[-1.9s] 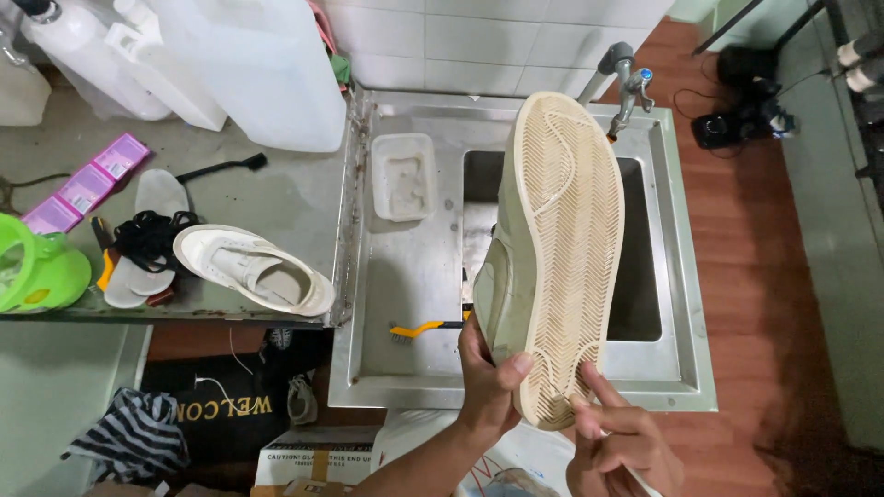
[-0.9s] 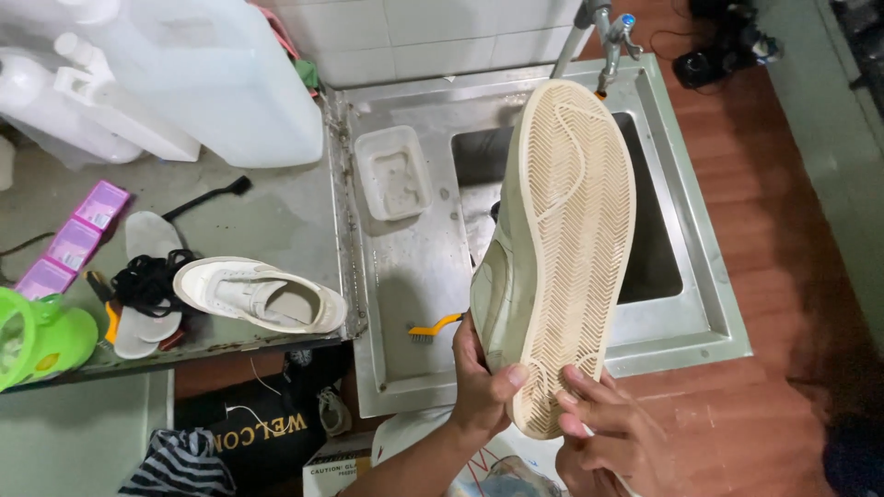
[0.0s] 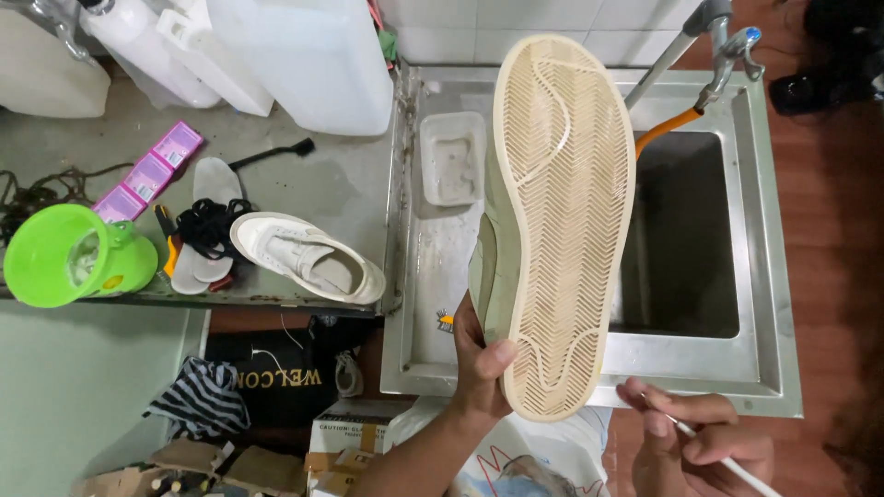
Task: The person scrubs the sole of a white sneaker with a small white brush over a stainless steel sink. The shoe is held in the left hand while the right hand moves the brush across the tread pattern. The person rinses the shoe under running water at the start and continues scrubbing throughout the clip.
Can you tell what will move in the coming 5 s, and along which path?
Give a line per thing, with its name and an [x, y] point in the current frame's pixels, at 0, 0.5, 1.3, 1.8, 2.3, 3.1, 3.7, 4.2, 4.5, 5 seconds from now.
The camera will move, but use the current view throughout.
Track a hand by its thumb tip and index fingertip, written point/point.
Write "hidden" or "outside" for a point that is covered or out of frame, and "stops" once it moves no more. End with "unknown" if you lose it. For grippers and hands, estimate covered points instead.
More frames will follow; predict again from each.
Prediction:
white sneaker with cream herringbone sole: [555, 228] [569, 253] [580, 259] [598, 258] [601, 261] [584, 260] [587, 261] [579, 266] [590, 270] [585, 263]
thin white stick-like brush: [721, 457] [627, 496] outside outside outside outside outside outside outside outside
left hand: [515, 345]/[520, 280] [532, 380]/[524, 315] [542, 382]/[526, 317] [555, 371]/[548, 305] [557, 369]/[551, 305] [543, 355]/[544, 299] [539, 370]/[542, 302] [546, 363]/[543, 304] [555, 369]/[551, 305] [546, 368]/[541, 306]
right hand: [664, 413]/[695, 447] [582, 466]/[585, 473] [612, 476]/outside [635, 474]/outside [614, 457]/outside [581, 453]/[585, 431] [594, 445]/outside [603, 438]/outside [592, 429]/[613, 483] [602, 445]/[632, 496]

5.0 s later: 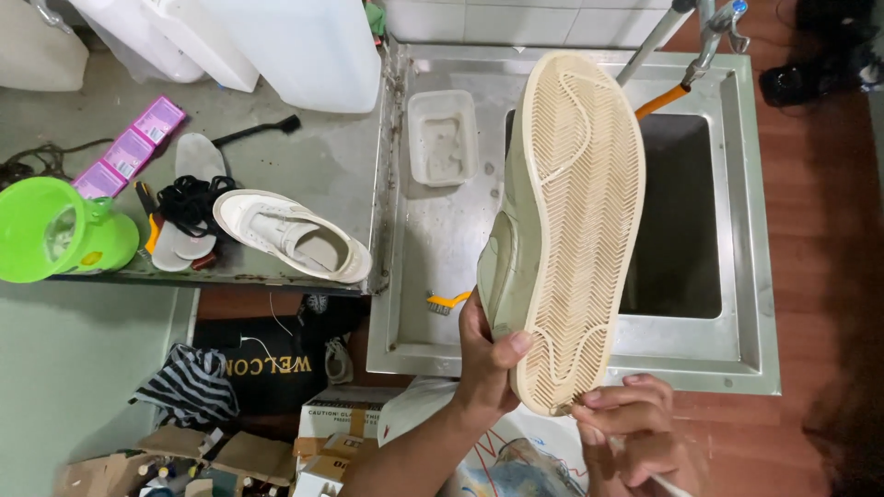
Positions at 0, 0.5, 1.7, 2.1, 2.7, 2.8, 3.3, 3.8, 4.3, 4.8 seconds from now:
white sneaker with cream herringbone sole: [568, 232] [558, 221] [578, 248] [572, 241] [573, 239] [568, 238] [568, 232] [574, 241] [590, 243] [576, 250]
thin white stick-like brush: [655, 478] [716, 481] outside outside [670, 496] [677, 489] [668, 487] [678, 494] outside outside
left hand: [527, 335]/[525, 277] [517, 353]/[510, 285] [526, 357]/[535, 294] [524, 351]/[529, 288] [526, 342]/[534, 285] [527, 341]/[529, 280] [525, 342]/[526, 281] [530, 359]/[522, 284] [547, 377]/[530, 297] [546, 383]/[519, 309]
right hand: [582, 412]/[611, 461] [648, 427]/[683, 464] [619, 444]/outside [619, 443]/[652, 494] [605, 428]/[636, 481] [611, 426]/[640, 479] [602, 425]/[634, 476] [601, 428]/[641, 493] [588, 434]/[623, 482] [596, 436]/[578, 462]

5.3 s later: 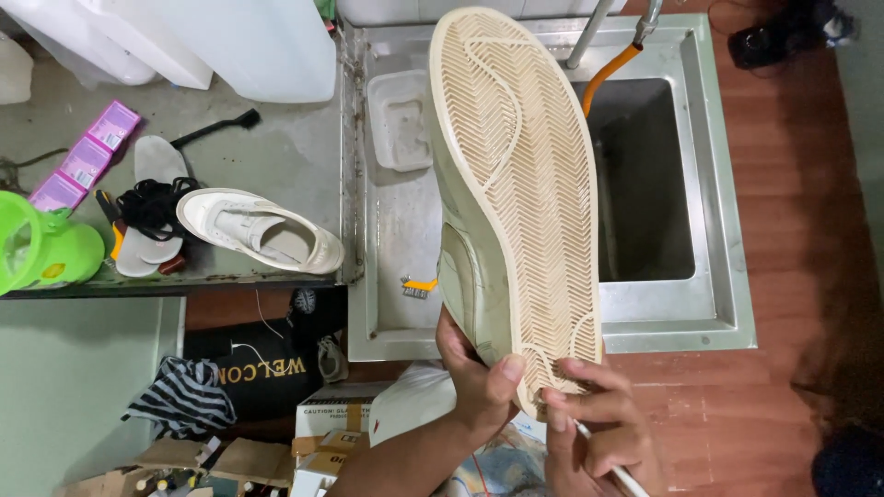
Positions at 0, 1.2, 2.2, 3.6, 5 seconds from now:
thin white stick-like brush: [616, 469] [595, 428] [615, 429] [606, 421] [616, 404]
left hand: [514, 356]/[476, 279] [499, 329]/[483, 265] [516, 338]/[488, 260] [505, 338]/[484, 269] [496, 321]/[490, 254]
right hand: [565, 410]/[588, 464] [537, 375]/[554, 418] [559, 378]/[577, 411] [553, 367]/[566, 406] [549, 355]/[580, 404]

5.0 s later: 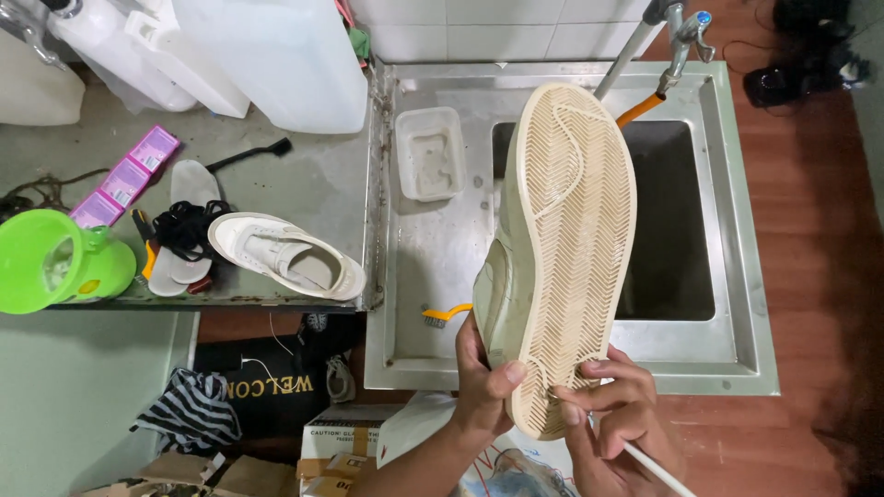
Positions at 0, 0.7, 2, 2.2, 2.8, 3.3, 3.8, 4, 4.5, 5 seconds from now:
white sneaker with cream herringbone sole: [558, 260] [563, 264] [583, 280] [588, 283] [587, 289] [581, 280] [571, 275] [553, 270] [551, 263] [547, 259]
thin white stick-like brush: [644, 460] [646, 453] [670, 474] [679, 467] [676, 462] [667, 465] [713, 467] [658, 477] [623, 487] [651, 480]
left hand: [521, 365]/[514, 296] [525, 365]/[520, 300] [544, 378]/[537, 312] [548, 383]/[542, 316] [545, 382]/[544, 314] [542, 379]/[536, 313] [535, 374]/[529, 307] [529, 372]/[515, 304] [533, 377]/[511, 306] [531, 386]/[495, 308]
right hand: [575, 403]/[606, 456] [572, 397]/[603, 448] [581, 409]/[623, 464] [593, 407]/[631, 458] [592, 410]/[632, 458] [581, 406]/[617, 459] [615, 412]/[652, 458] [582, 414]/[611, 460] [567, 418]/[587, 477] [581, 415]/[609, 467]

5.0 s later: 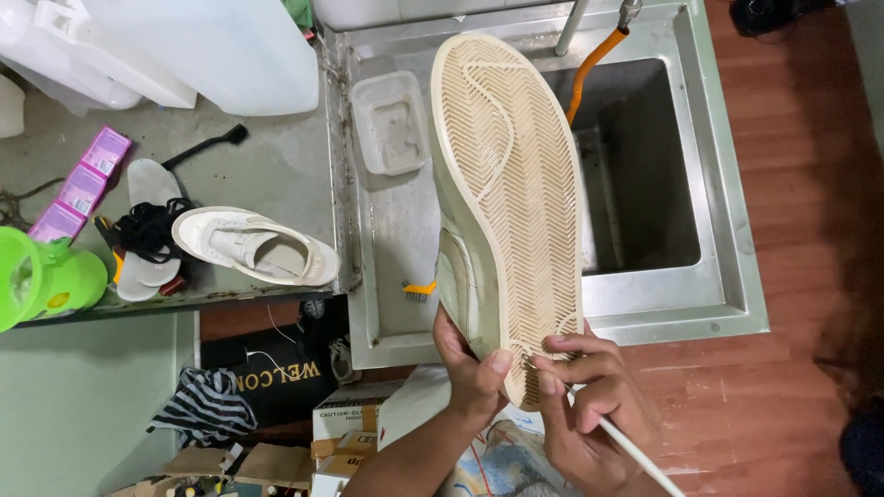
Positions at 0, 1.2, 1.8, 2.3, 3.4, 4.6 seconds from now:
white sneaker with cream herringbone sole: [511, 221] [527, 235] [530, 237] [528, 233] [539, 240] [547, 240]
thin white stick-like brush: [617, 436] [618, 444] [608, 450] [613, 441] [603, 443] [606, 453]
left hand: [503, 352]/[465, 278] [506, 355]/[483, 282] [507, 354]/[488, 284] [513, 347]/[490, 275] [511, 344]/[509, 283] [514, 350]/[507, 288]

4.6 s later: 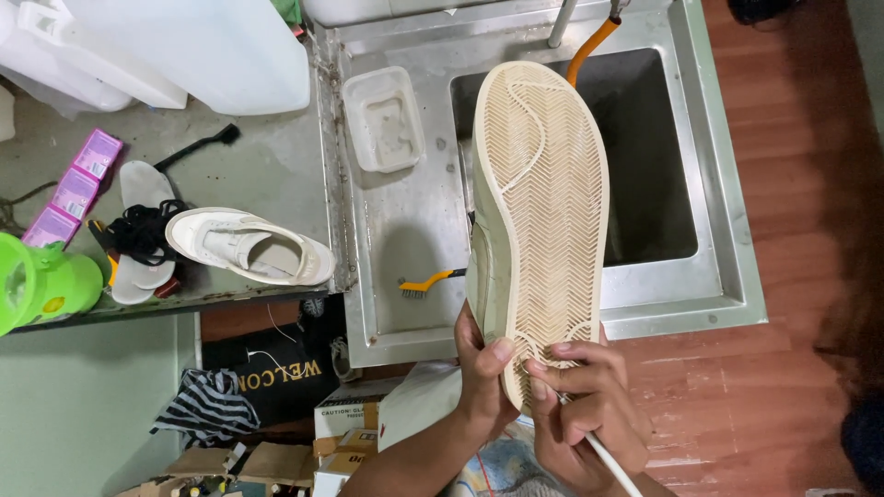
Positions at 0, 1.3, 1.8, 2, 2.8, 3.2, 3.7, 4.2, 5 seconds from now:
thin white stick-like brush: [599, 449] [612, 433] [608, 436] [613, 435] [623, 445] [626, 445] [630, 437] [621, 437] [628, 455]
left hand: [508, 346]/[501, 284] [511, 344]/[493, 276] [511, 346]/[492, 276] [513, 345]/[490, 274] [521, 350]/[500, 280] [523, 350]/[500, 280] [524, 348]/[497, 275] [522, 344]/[499, 272] [531, 363]/[485, 286]
right hand: [540, 383]/[565, 436] [550, 372]/[575, 425] [548, 372]/[574, 427] [551, 373]/[575, 422] [563, 379]/[590, 437] [566, 376]/[589, 431] [560, 371]/[582, 419] [553, 376]/[578, 424] [573, 389]/[593, 445]

